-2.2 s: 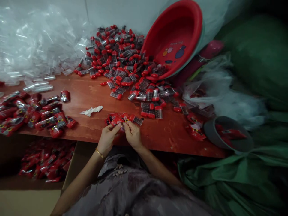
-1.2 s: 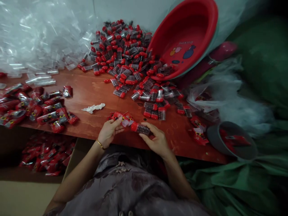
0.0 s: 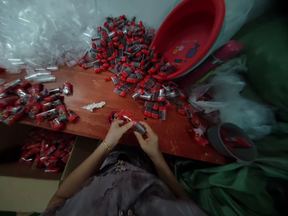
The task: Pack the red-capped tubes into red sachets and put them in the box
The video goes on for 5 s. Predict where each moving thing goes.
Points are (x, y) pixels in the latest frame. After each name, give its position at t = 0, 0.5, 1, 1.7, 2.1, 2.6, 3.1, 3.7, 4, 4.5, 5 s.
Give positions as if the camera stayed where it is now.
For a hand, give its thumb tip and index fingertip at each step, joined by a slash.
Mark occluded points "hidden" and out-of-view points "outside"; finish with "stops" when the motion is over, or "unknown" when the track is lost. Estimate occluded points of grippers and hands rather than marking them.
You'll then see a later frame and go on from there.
red printed sachet: (127, 118) (127, 116) (127, 116) (129, 112) (121, 113) (122, 117) hidden hidden hidden hidden hidden
red-capped clear tube: (138, 128) (136, 127) (137, 127) (137, 124) (130, 122) (129, 120) hidden hidden hidden hidden hidden
right hand: (136, 133)/(137, 123) (134, 132)/(135, 123) (134, 131)/(135, 122) (134, 129)/(137, 120) (129, 127)/(131, 118) (130, 124)/(131, 130) (139, 108)/(146, 103) (140, 119)/(140, 116) (136, 120)/(136, 115) (130, 116)/(127, 120) (143, 108)/(147, 107)

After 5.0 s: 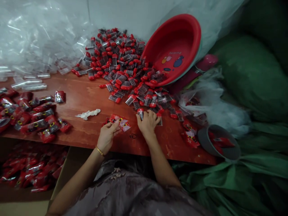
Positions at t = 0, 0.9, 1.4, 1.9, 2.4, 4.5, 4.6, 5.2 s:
red-capped clear tube: (141, 113) (138, 128) (136, 140) (134, 137) (131, 134) hidden hidden hidden
left hand: (119, 121)/(117, 123) (116, 124)/(116, 127) (121, 126)/(120, 129) (127, 130)/(127, 129) (129, 129)/(129, 130) (126, 126)/(124, 120) (125, 126)/(124, 125) (123, 125)/(118, 127)
right hand: (138, 114)/(142, 114) (135, 130)/(137, 122) (133, 142)/(134, 132) (131, 139)/(131, 130) (127, 135)/(128, 127) (128, 123)/(127, 131) (126, 124)/(126, 132) (146, 125)/(138, 121)

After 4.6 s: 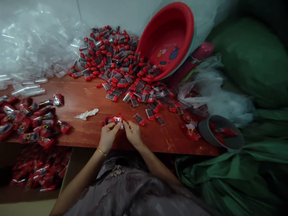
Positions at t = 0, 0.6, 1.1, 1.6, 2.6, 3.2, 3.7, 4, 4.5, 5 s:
red printed sachet: (119, 121) (120, 122) (120, 123) (125, 126) (121, 120) (121, 118) (113, 121) (115, 124) hidden hidden
red-capped clear tube: (139, 119) (140, 122) (139, 122) (131, 138) (125, 129) (124, 128) (119, 129) hidden hidden hidden
red-capped clear tube: (150, 114) (150, 114) (150, 114) (150, 114) (150, 114) (150, 114) (150, 114) (150, 114) (145, 115) (140, 116)
left hand: (122, 123)/(122, 123) (119, 122)/(115, 124) (118, 124)/(116, 128) (124, 126)/(121, 129) (128, 128)/(126, 127) (129, 126)/(129, 132) (123, 123)/(124, 123) (124, 127)/(124, 131) (49, 119)/(60, 118) (124, 124)/(125, 121)
right hand: (124, 121)/(124, 129) (145, 120)/(136, 118) (140, 123)/(137, 120) (134, 135)/(131, 134) (132, 128)/(129, 129) (131, 128)/(127, 129) (126, 130)/(125, 129) (121, 131)/(126, 133) (141, 114)/(147, 110) (140, 119)/(141, 115)

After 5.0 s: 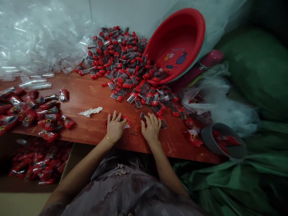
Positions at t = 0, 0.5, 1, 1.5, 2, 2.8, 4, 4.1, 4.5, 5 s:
red-capped clear tube: (144, 117) (145, 117) (147, 117) (147, 117) (147, 117) (147, 117) (147, 117) (147, 117) (148, 123) (139, 136)
right hand: (143, 121)/(144, 116) (142, 121)/(141, 118) (129, 123)/(128, 121) (131, 121)/(132, 120) (134, 120)/(135, 116) (134, 122)/(132, 128) (134, 123)/(130, 125) (140, 120)/(138, 120) (145, 125)/(146, 123) (138, 139)/(139, 140)

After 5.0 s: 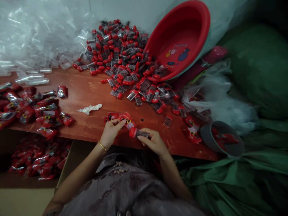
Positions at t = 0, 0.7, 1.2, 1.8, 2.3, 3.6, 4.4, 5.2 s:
red printed sachet: (128, 121) (126, 120) (121, 120) (130, 127) (121, 116) (123, 119) hidden hidden
red-capped clear tube: (139, 133) (137, 128) (132, 126) (129, 127) (127, 127) hidden hidden hidden
red-capped clear tube: (167, 122) (167, 122) (167, 122) (167, 122) (167, 122) (167, 122) hidden (147, 107)
left hand: (127, 120)/(125, 123) (134, 124)/(132, 124) (129, 121)/(129, 122) (136, 136)/(133, 138) (130, 120)/(131, 120) (131, 123)/(132, 128) (11, 113)/(44, 104) (94, 109)/(91, 106)
right hand: (137, 136)/(138, 137) (135, 130)/(134, 130) (130, 128)/(129, 128) (137, 121)/(137, 120) (132, 131)/(131, 131) (131, 123)/(130, 127) (156, 115)/(163, 111) (141, 111)/(142, 108)

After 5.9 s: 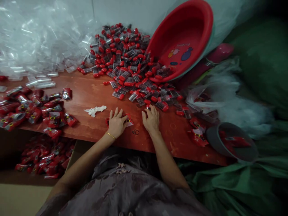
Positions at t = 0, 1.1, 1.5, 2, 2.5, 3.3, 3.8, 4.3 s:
red printed sachet: (128, 121) (128, 119) (127, 116) (126, 117) (126, 119) (122, 116) (124, 115) (124, 114)
red-capped clear tube: (148, 109) (151, 110) (151, 110) (148, 111) (140, 130) (134, 126) stops
left hand: (130, 123)/(129, 116) (128, 118)/(129, 122) (132, 119)/(130, 119) (127, 116)/(123, 120) (127, 118)/(125, 120) (128, 119)/(128, 124) (129, 118)/(132, 120) (133, 119)/(134, 119)
right hand: (143, 112)/(143, 110) (134, 118)/(132, 124) (134, 120)/(130, 123) (147, 114)/(150, 112) (139, 133)/(140, 134) (133, 128)/(131, 128) (133, 127)/(133, 130) (130, 127)/(130, 129)

